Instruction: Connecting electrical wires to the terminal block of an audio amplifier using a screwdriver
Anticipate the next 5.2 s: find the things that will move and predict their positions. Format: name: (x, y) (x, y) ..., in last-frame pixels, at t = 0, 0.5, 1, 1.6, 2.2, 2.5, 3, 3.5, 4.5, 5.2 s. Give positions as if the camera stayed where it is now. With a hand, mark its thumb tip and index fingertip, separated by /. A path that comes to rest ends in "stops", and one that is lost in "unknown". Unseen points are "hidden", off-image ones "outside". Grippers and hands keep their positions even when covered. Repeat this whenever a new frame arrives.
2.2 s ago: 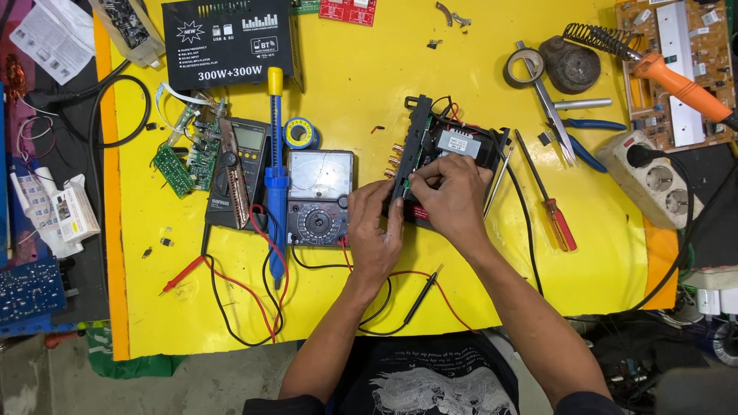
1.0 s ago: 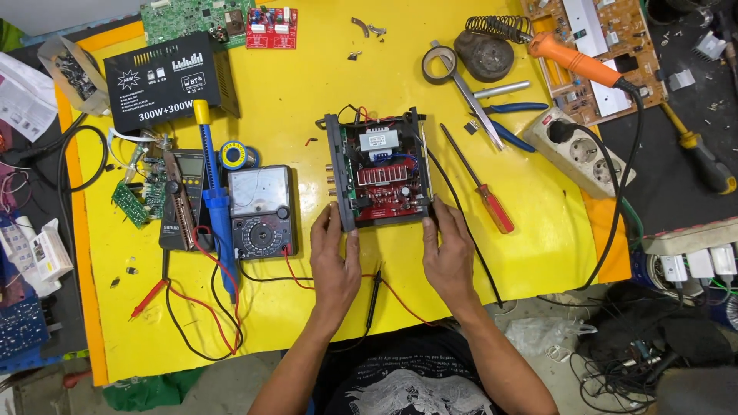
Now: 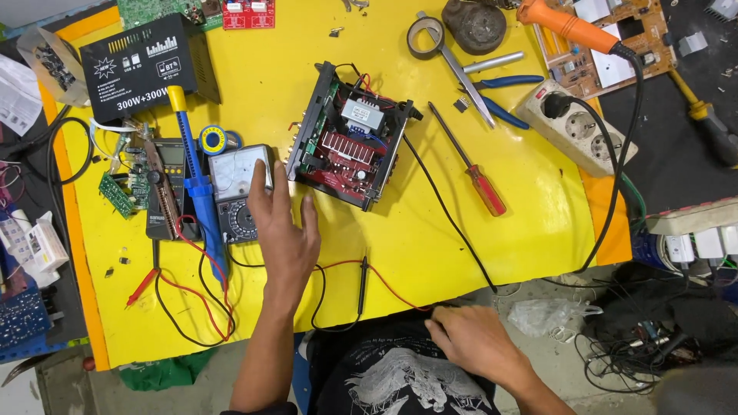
black speaker cable with stripped ends: hidden hidden hidden (445, 385) (437, 349) (444, 314) (462, 287) (458, 286) (425, 174) (424, 165)
left hand: (307, 196)/(280, 161) (349, 314)/(356, 297) (385, 342)/(395, 318) (432, 393)/(439, 341) (471, 394)/(453, 385) (465, 349)/(445, 341) (407, 224)/(396, 204) (388, 209)/(395, 205) (397, 175)/(377, 166) (395, 164)/(378, 158)
right hand: (427, 324)/(446, 338) (435, 302)/(446, 280) (457, 312)/(455, 309) (487, 381)/(473, 372) (424, 340)/(398, 330) (395, 283)/(390, 286) (426, 223)/(411, 212) (403, 214)/(398, 215) (421, 165)/(425, 167) (418, 162)/(422, 166)

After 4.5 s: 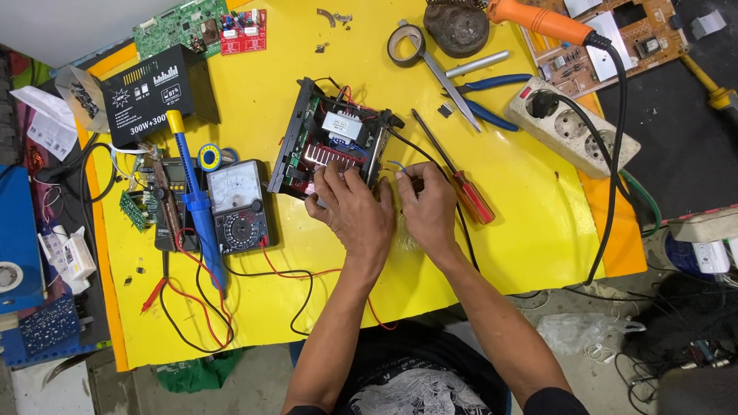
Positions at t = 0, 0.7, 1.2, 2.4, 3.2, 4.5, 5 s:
black speaker cable with stripped ends: (406, 182) (405, 173) (403, 173) (409, 177) (402, 186) (442, 260) (450, 272)
left hand: (381, 184)/(357, 176) (379, 173)/(359, 168) (377, 174)/(360, 168) (380, 164)/(377, 167) (380, 187)/(360, 172) (375, 183)/(355, 179) (367, 181)/(355, 179)
right hand: (400, 173)/(406, 175) (399, 170)/(404, 174) (396, 171)/(401, 174) (399, 162)/(393, 162) (392, 176)/(393, 175) (391, 172)/(390, 175) (387, 175)/(388, 181)

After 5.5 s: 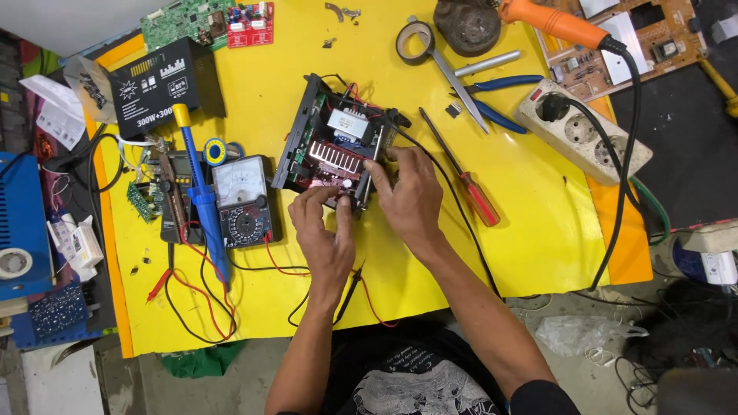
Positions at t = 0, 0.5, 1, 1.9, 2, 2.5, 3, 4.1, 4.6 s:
open black audio amplifier: (337, 144) (317, 153) (320, 155) (340, 156) stops
black speaker cable with stripped ends: (393, 171) (422, 258) stops
black power cord with plug: (461, 210) (461, 210) (461, 210) (465, 242) (472, 248) (439, 272) (505, 168) (489, 280) (450, 293)
left hand: (342, 202)/(338, 191) (354, 228)/(354, 212) (281, 159)/(289, 143) (327, 257)/(329, 244) (404, 303)/(415, 286) (471, 309)/(465, 335) (489, 164)/(526, 187) outside/(493, 402) (265, 307)/(291, 263)
right hand: (368, 162)/(387, 154) (337, 225)/(325, 212) (338, 237)/(370, 192) (474, 283)/(483, 282) (475, 283)/(485, 279) (488, 381)/(459, 284) (637, 279)/(645, 283) (636, 161)/(637, 138) (701, 182)/(710, 163)

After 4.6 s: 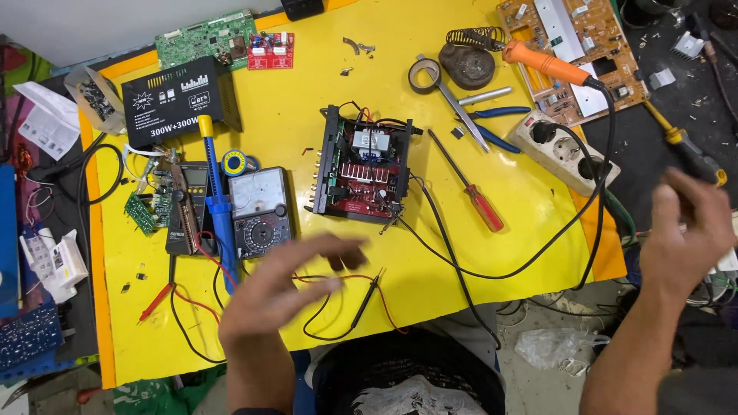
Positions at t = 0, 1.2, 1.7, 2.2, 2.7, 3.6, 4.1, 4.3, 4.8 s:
open black audio amplifier: (366, 165) (382, 176) (388, 172) (388, 170) (388, 170) (366, 198) stops
left hand: (344, 283)/(362, 245) (314, 135)/(324, 137) (310, 166)/(322, 156) (324, 184)/(321, 158) (328, 184)/(323, 159) (334, 145)/(333, 127) (339, 142)/(340, 124) stops
right hand: (665, 184)/(669, 171) (433, 205)/(439, 200) (452, 172)/(453, 167) (451, 168)/(451, 163) (450, 169)/(452, 164) (394, 261)/(397, 254) (425, 217)/(425, 204) (421, 210)/(418, 205) (422, 206)/(421, 207)

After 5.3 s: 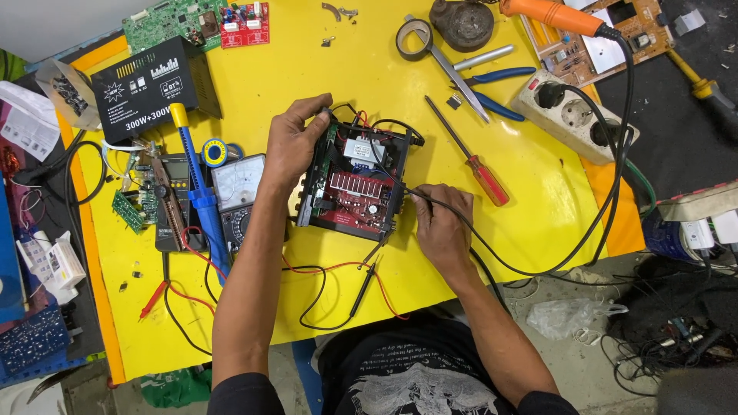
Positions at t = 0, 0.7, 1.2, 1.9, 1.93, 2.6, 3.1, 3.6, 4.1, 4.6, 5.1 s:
open black audio amplifier: (356, 178) (357, 178) (357, 178) (358, 177) (358, 176) (374, 169) (385, 167) (388, 164) stops
left hand: (327, 116)/(328, 94) (364, 265)/(365, 266) (264, 186)/(271, 176) (305, 187)/(306, 181) (305, 187)/(306, 181) (327, 205)/(326, 191) (345, 215)/(348, 214) (333, 196)/(348, 213) (343, 196)/(346, 215) (346, 197)/(347, 198) (347, 198)/(355, 197)
right hand: (414, 194)/(417, 195) (413, 198)/(416, 195) (411, 195)/(412, 193) (379, 254)/(394, 223) (376, 252)/(393, 222) (400, 220)/(418, 197) (434, 201)/(445, 177) (446, 195)/(452, 173) (454, 186)/(460, 183) (449, 188)/(457, 168) (457, 180)/(461, 166)

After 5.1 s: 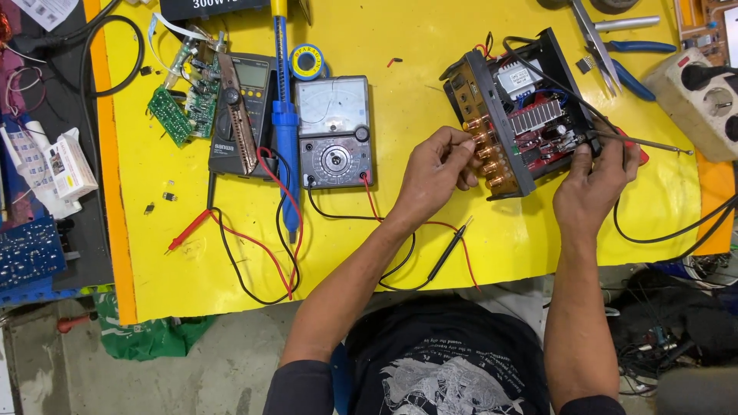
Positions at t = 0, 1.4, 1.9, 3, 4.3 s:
left hand: (471, 145)/(476, 146) (488, 148)/(489, 145) (488, 146)/(489, 145) (507, 138)/(502, 137) (503, 133)/(496, 147)
right hand: (588, 148)/(595, 133) (591, 144)/(601, 120) stops

